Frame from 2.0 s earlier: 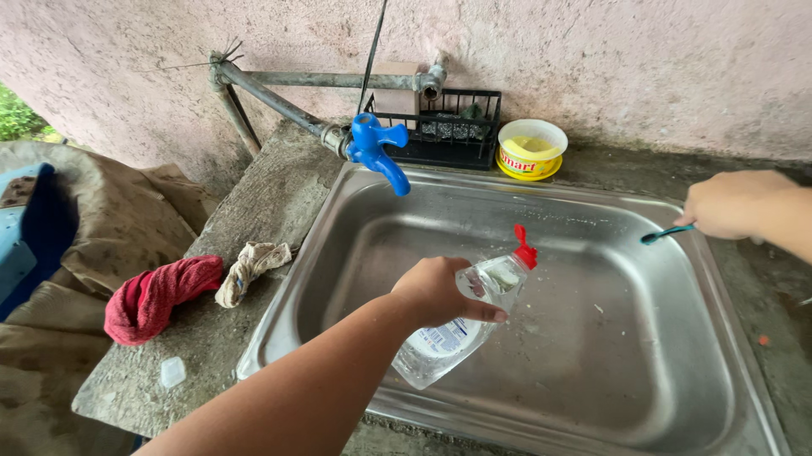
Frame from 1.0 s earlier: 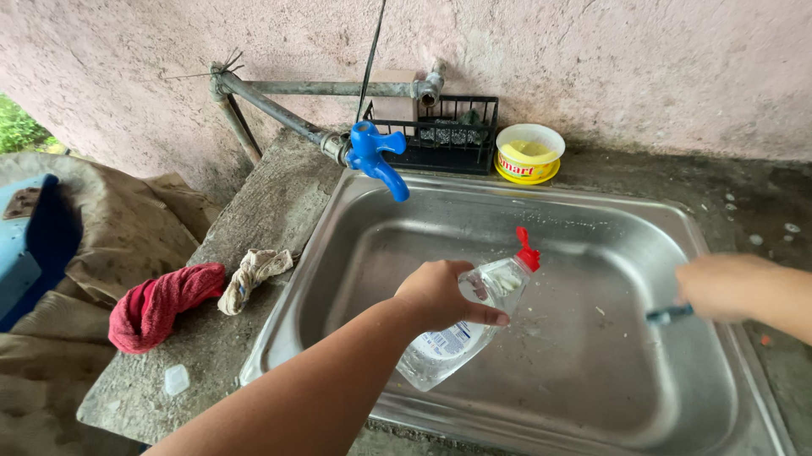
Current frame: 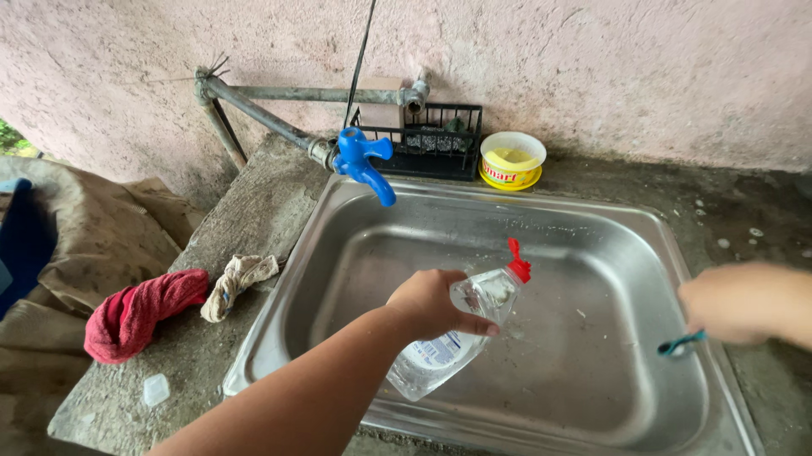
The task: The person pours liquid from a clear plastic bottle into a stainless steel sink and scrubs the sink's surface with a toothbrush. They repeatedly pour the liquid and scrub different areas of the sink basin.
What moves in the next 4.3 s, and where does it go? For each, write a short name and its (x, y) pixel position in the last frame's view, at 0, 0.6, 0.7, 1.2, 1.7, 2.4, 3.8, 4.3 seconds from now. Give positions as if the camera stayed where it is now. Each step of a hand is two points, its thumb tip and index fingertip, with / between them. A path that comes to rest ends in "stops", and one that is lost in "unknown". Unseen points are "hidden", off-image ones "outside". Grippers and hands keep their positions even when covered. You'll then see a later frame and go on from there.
clear plastic bottle with red cap: (454, 329) (486, 326) (495, 324) (483, 331) (474, 331) (496, 333) (571, 297) (577, 293)
teal and black toothbrush: (691, 339) (697, 384) (689, 382) (705, 410) (718, 379) (727, 342) (689, 238) (688, 229)
left hand: (495, 339)/(463, 281) (528, 339)/(502, 292) (535, 340)/(510, 294) (522, 345)/(498, 288) (511, 348)/(496, 287) (537, 347)/(515, 297) (627, 299)/(573, 260) (631, 295)/(575, 253)
right hand: (709, 328)/(715, 333) (735, 380)/(738, 383) (708, 380)/(717, 386) (751, 416)/(750, 421) (762, 385)/(736, 384) (768, 401)/(747, 339) (721, 270)/(688, 235) (722, 263)/(685, 226)

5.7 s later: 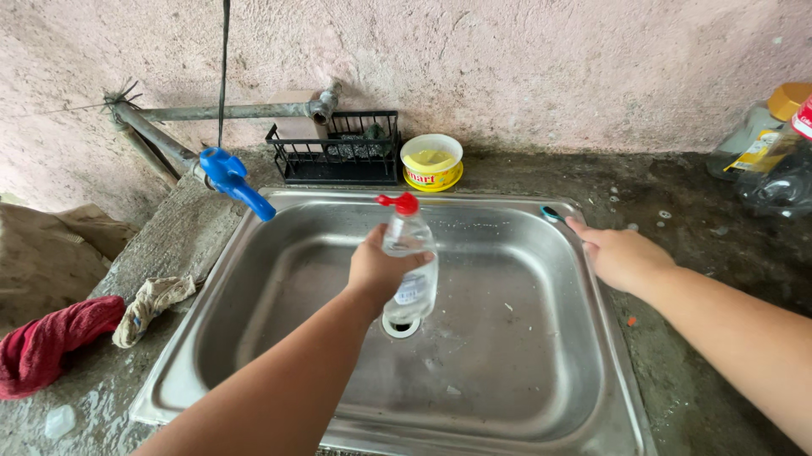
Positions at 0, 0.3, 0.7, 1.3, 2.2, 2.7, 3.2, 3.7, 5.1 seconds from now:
clear plastic bottle with red cap: (410, 263) (389, 256) (394, 264) (388, 262) (388, 262) (388, 262) (422, 274) (477, 265) (374, 276)
teal and black toothbrush: (566, 223) (576, 226) (587, 224) (582, 235) (586, 219) (580, 215) (606, 216) (584, 229) (607, 292)
left hand: (430, 260)/(401, 231) (403, 248)/(375, 220) (405, 263)/(371, 225) (387, 230)/(386, 205) (385, 228)/(387, 203) (390, 246)/(346, 185) (444, 271)/(424, 237) (512, 270)/(489, 248) (379, 283)/(348, 244)
right hand: (590, 242)/(568, 218) (592, 241)/(572, 213) (604, 245)/(587, 219) (603, 257)/(584, 231) (601, 243)/(584, 215) (601, 239)/(582, 215) (623, 240)/(609, 210) (608, 244)/(586, 219) (660, 302)/(615, 290)

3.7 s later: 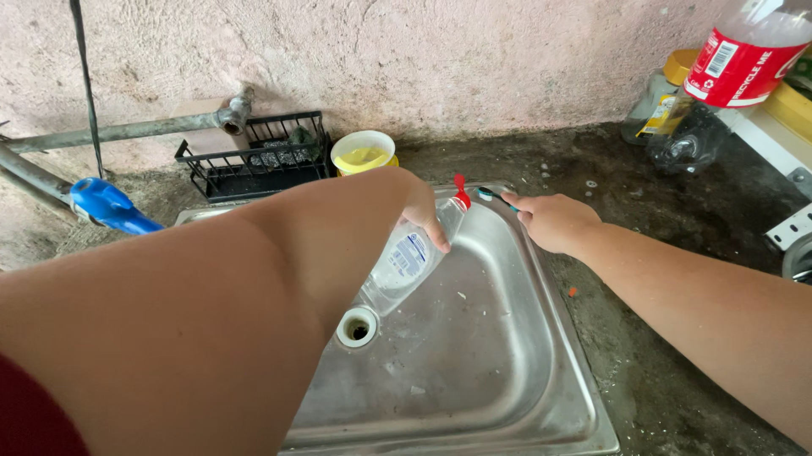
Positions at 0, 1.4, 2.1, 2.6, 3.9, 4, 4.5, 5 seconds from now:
clear plastic bottle with red cap: (411, 256) (307, 287) (315, 285) stops
teal and black toothbrush: (505, 203) (533, 259) (540, 260) (552, 282) (558, 384) stops
left hand: (444, 255)/(421, 237) (313, 293)/(273, 258) (302, 279)/(270, 228) (311, 293)/(285, 233) (314, 298)/(251, 229) (310, 307)/(246, 243) (317, 290)/(240, 221) (305, 283)/(244, 215)
right hand: (527, 214)/(505, 194) (577, 260)/(539, 256) (581, 269)/(542, 264) (605, 286)/(563, 282) (618, 436)/(570, 380) (614, 433)/(574, 382) (611, 429)/(572, 375) (614, 437)/(576, 383)

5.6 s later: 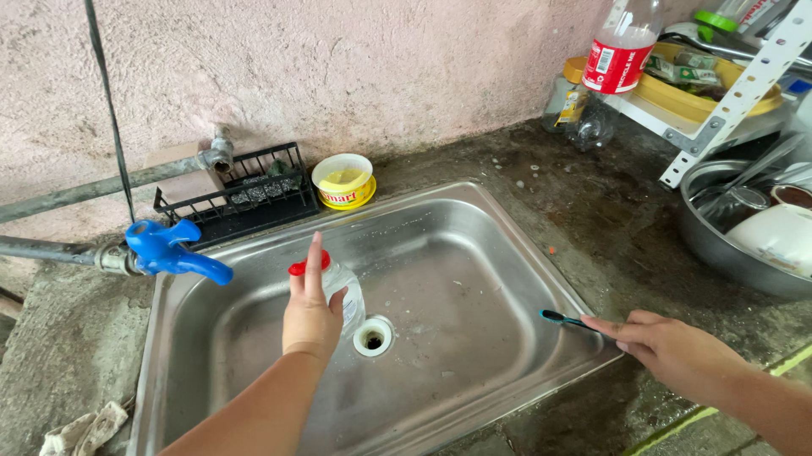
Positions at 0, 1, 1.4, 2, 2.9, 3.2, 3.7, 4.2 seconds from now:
clear plastic bottle with red cap: (337, 296) (427, 363) (453, 360) (419, 321) (436, 309) (414, 304) (473, 290) (412, 321)
teal and black toothbrush: (574, 322) (580, 285) (578, 302) (525, 286) (557, 277) (560, 285) (563, 289) (559, 313)
left hand: (340, 296)/(320, 239) (463, 348)/(520, 285) (495, 344)/(553, 325) (425, 322)/(426, 223) (448, 316)/(456, 281) (429, 319)/(469, 287) (458, 295)/(483, 284) (393, 349)/(425, 301)
right hand: (625, 347)/(579, 313) (619, 300)/(581, 276) (617, 309)/(579, 302) (562, 291)/(526, 284) (593, 284)/(552, 272) (595, 289)/(558, 283) (600, 277)/(567, 287) (568, 302)/(574, 297)

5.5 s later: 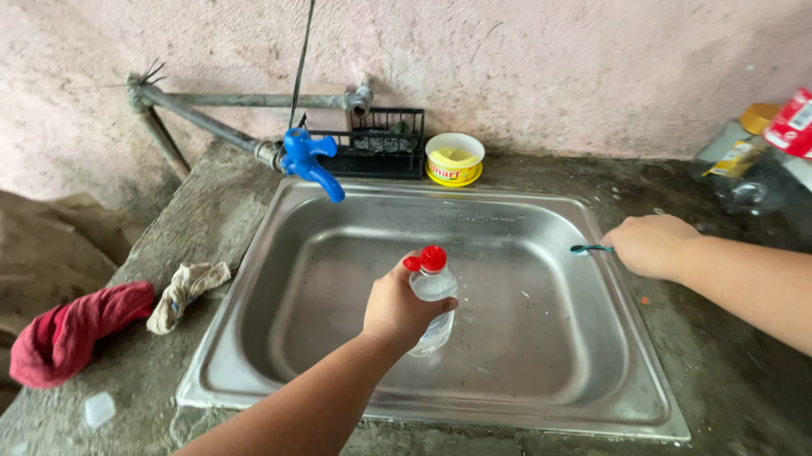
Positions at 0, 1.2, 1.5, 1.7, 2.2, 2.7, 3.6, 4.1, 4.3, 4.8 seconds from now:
clear plastic bottle with red cap: (430, 304) (446, 293) (457, 289) (459, 293) (457, 296) (452, 300) (445, 307) (435, 314) (429, 315) (425, 310)
teal and black toothbrush: (599, 247) (586, 298) (587, 316) (576, 270) (571, 263) (573, 275) (533, 212) (536, 208) (522, 188) (518, 193)
left hand: (456, 306)/(433, 266) (472, 290)/(439, 257) (481, 288)/(449, 255) (484, 290)/(453, 260) (481, 293)/(450, 257) (477, 295)/(442, 259) (470, 305)/(442, 274) (459, 317)/(438, 285) (452, 320)/(432, 287) (444, 315)/(431, 284)
right hand: (631, 253)/(610, 259) (614, 284)/(610, 290) (616, 297)/(598, 315) (599, 266)/(598, 268) (592, 258)/(594, 257) (591, 272)/(595, 273) (552, 196)/(541, 210) (548, 186)/(535, 204) (539, 165)/(528, 179) (536, 174)/(526, 182)

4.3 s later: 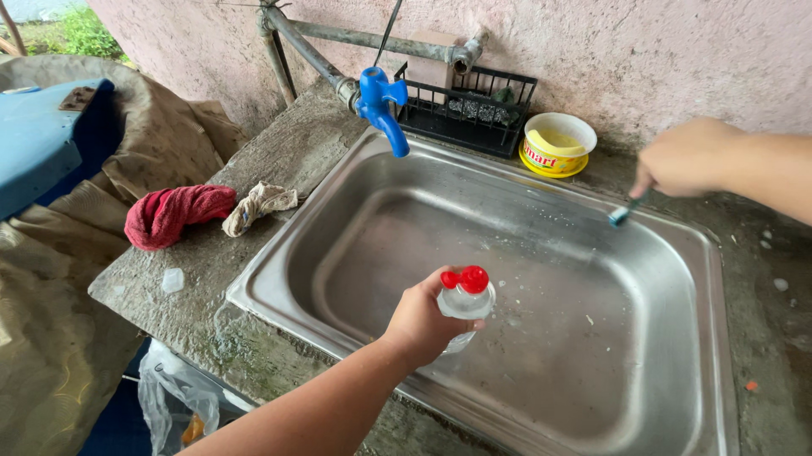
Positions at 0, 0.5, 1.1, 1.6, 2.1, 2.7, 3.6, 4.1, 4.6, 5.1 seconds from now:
clear plastic bottle with red cap: (462, 312) (462, 304) (468, 312) (470, 312) (458, 309) (408, 257) (454, 294) (417, 254) (400, 251) (413, 245)
teal and black toothbrush: (632, 206) (625, 212) (605, 215) (620, 239) (563, 246) (539, 243) (523, 249) (534, 236) (538, 254) (542, 263)
left hand: (484, 326)/(476, 283) (479, 317)/(477, 280) (481, 330)/(481, 282) (485, 330)/(488, 286) (470, 322)/(471, 279) (417, 269)/(412, 233) (486, 276)/(477, 288) (429, 268)/(421, 224) (423, 240)/(400, 186) (435, 209)/(434, 192)
right hand: (666, 183)/(645, 198) (658, 194)/(641, 201) (635, 202)/(622, 203) (644, 250)/(631, 238) (567, 270)/(575, 262) (559, 258)/(561, 253) (540, 270)/(544, 262) (545, 261)/(548, 254) (549, 281)/(551, 273) (555, 292)/(556, 282)

